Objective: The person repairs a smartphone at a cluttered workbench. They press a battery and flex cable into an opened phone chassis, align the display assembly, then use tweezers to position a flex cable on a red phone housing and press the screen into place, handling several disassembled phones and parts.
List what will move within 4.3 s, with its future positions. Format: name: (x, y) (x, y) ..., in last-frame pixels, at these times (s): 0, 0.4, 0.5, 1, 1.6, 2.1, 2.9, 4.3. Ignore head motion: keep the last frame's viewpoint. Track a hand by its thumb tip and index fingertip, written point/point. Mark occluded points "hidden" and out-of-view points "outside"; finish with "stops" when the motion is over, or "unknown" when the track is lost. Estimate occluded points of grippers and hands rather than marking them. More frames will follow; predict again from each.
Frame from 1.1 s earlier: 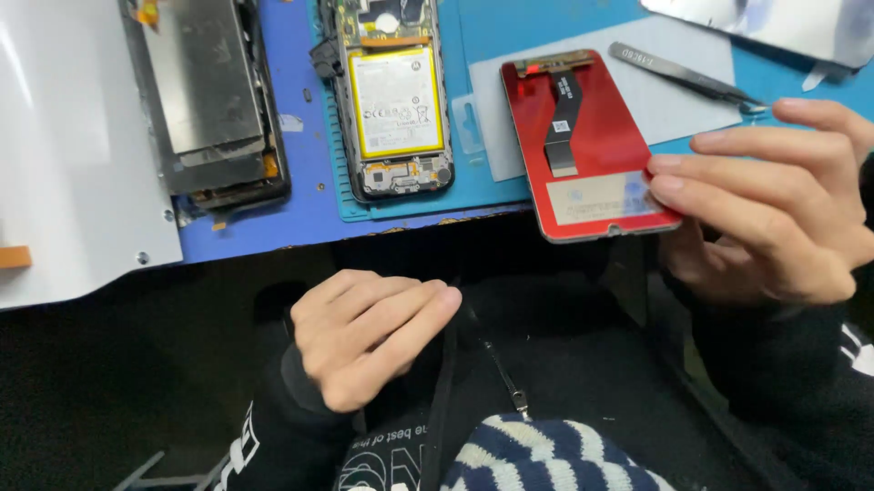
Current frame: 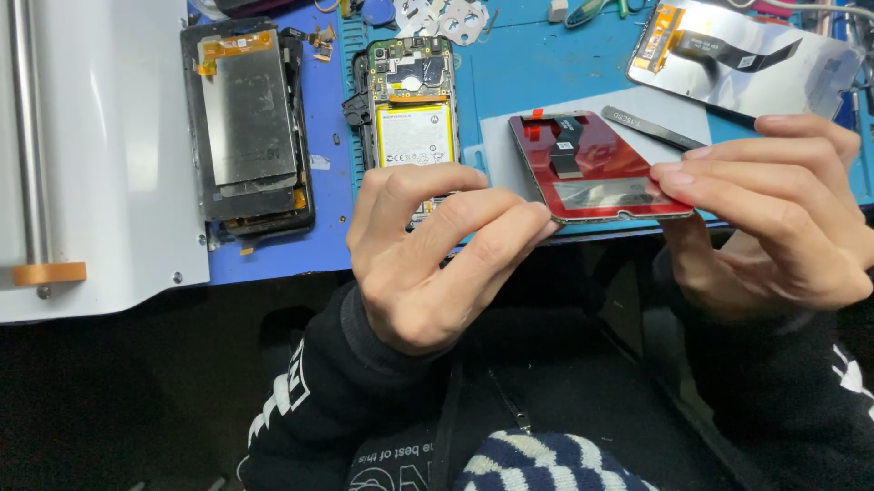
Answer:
red-backed phone display assembly: (594, 164) (580, 191) (567, 198) (544, 186) (540, 192) (536, 192) (535, 216) (550, 273)
left hand: (543, 219)/(536, 204) (517, 273)/(521, 247) (505, 283)/(517, 259) (531, 280)/(559, 246) (535, 253)/(559, 223) (547, 241)/(562, 213) (530, 256)/(561, 239) (543, 312)/(562, 286)
right hand: (660, 200)/(680, 171) (644, 249)/(647, 230) (620, 271)/(623, 250) (635, 262)/(639, 261) (658, 219)/(668, 208) (635, 181)/(637, 152) (625, 178)/(644, 171) (649, 218)/(671, 220)

